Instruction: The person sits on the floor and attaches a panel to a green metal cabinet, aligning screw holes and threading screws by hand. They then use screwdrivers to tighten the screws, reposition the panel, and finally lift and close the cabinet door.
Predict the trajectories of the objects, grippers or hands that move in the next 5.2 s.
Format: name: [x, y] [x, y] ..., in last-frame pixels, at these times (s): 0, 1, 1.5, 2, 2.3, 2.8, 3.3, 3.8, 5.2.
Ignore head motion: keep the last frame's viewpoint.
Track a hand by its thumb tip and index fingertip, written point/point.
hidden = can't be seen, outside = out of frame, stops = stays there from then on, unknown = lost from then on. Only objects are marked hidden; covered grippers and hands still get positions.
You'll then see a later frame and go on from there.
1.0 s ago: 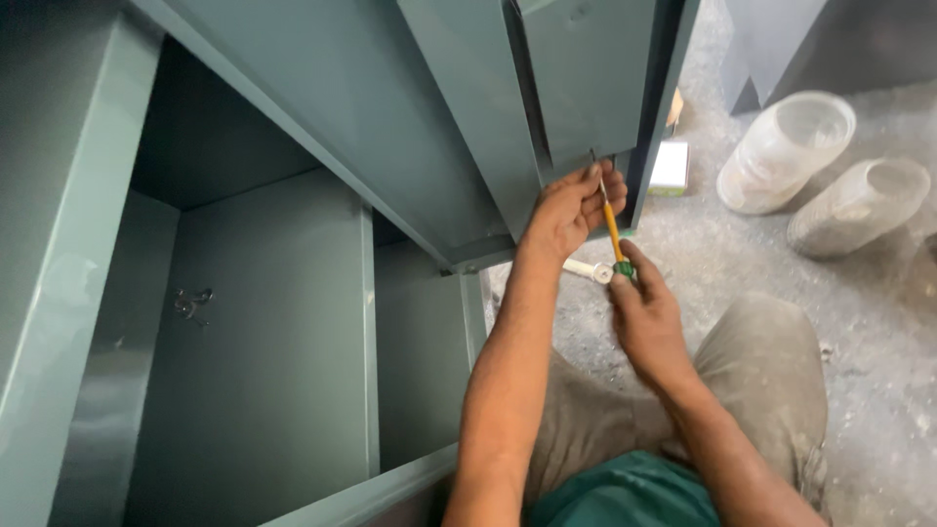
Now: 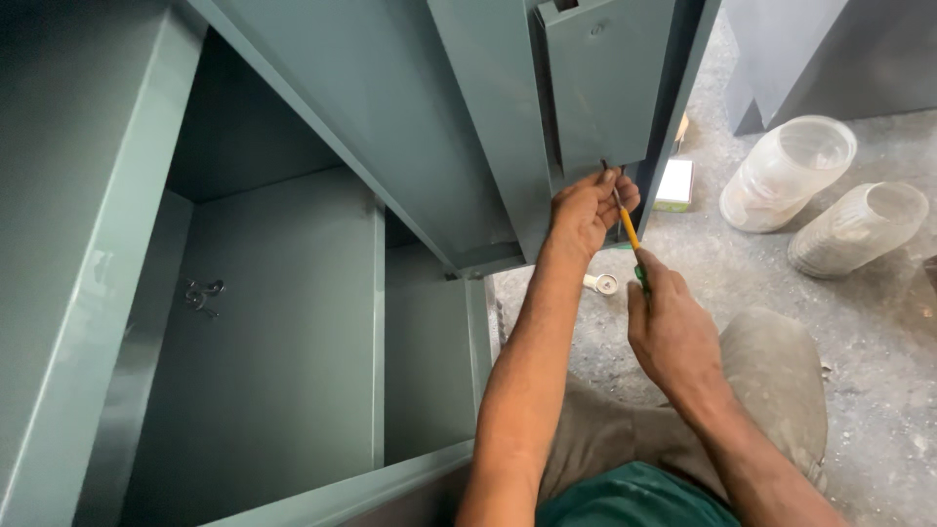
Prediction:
yellow and green screwdriver: [632, 239] [643, 242] [630, 231] [678, 231] [685, 177] [683, 156] [707, 129] [696, 127] [657, 125]
left hand: [609, 173]/[618, 171] [613, 171]/[623, 171] [610, 170]/[619, 168] [616, 146]/[627, 133] [616, 72]/[629, 53] [618, 51]/[627, 41] [622, 46]/[629, 36] [616, 44]/[625, 32] [614, 38]/[629, 31]
right hand: [631, 285]/[648, 245] [651, 285]/[656, 251] [631, 288]/[643, 250] [691, 281]/[712, 248] [697, 233]/[706, 200] [720, 201]/[717, 168] [768, 161]/[746, 146] [755, 167]/[738, 139] [694, 197]/[690, 146]

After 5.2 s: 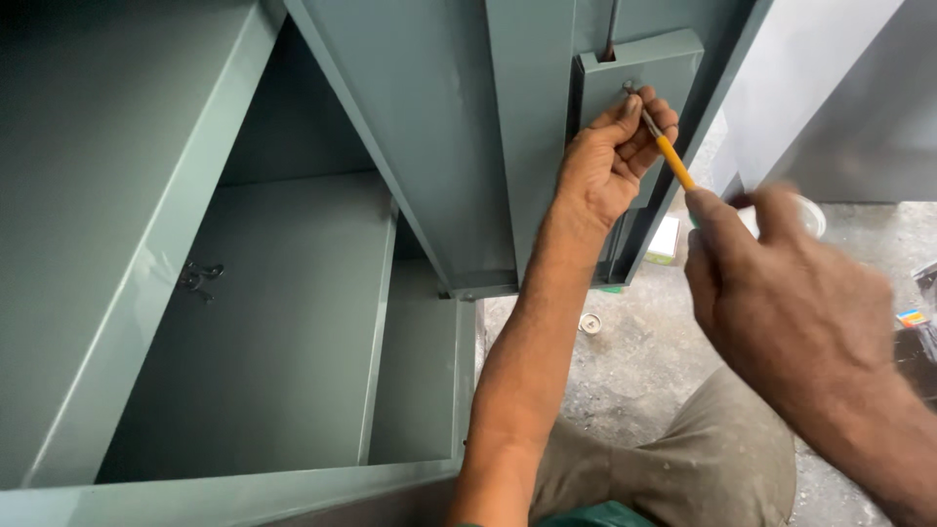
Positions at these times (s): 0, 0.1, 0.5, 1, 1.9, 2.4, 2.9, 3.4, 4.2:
yellow and green screwdriver: [684, 177] [691, 184] [693, 180] [702, 175] [792, 159] [810, 260] [702, 339] [702, 336] hidden
green metal cabinet door: [539, 132] [539, 132] [539, 132] [539, 132] [529, 123] [540, 161] [538, 159] [366, 352] [358, 388]
left hand: [636, 100]/[649, 96] [636, 101]/[651, 97] [631, 98]/[646, 96] [632, 92]/[645, 96] [672, 134]/[565, 119] [667, 142]/[555, 124] [602, 201]/[507, 168] [479, 414]/[440, 409] [433, 459]/[399, 474]
right hand: [703, 247]/[702, 202] [712, 251]/[705, 206] [706, 237]/[708, 193] [716, 211]/[709, 182] [764, 232]/[787, 184] [802, 290]/[810, 284] [687, 344]/[692, 320] [590, 424]/[556, 406] [538, 435]/[523, 431]

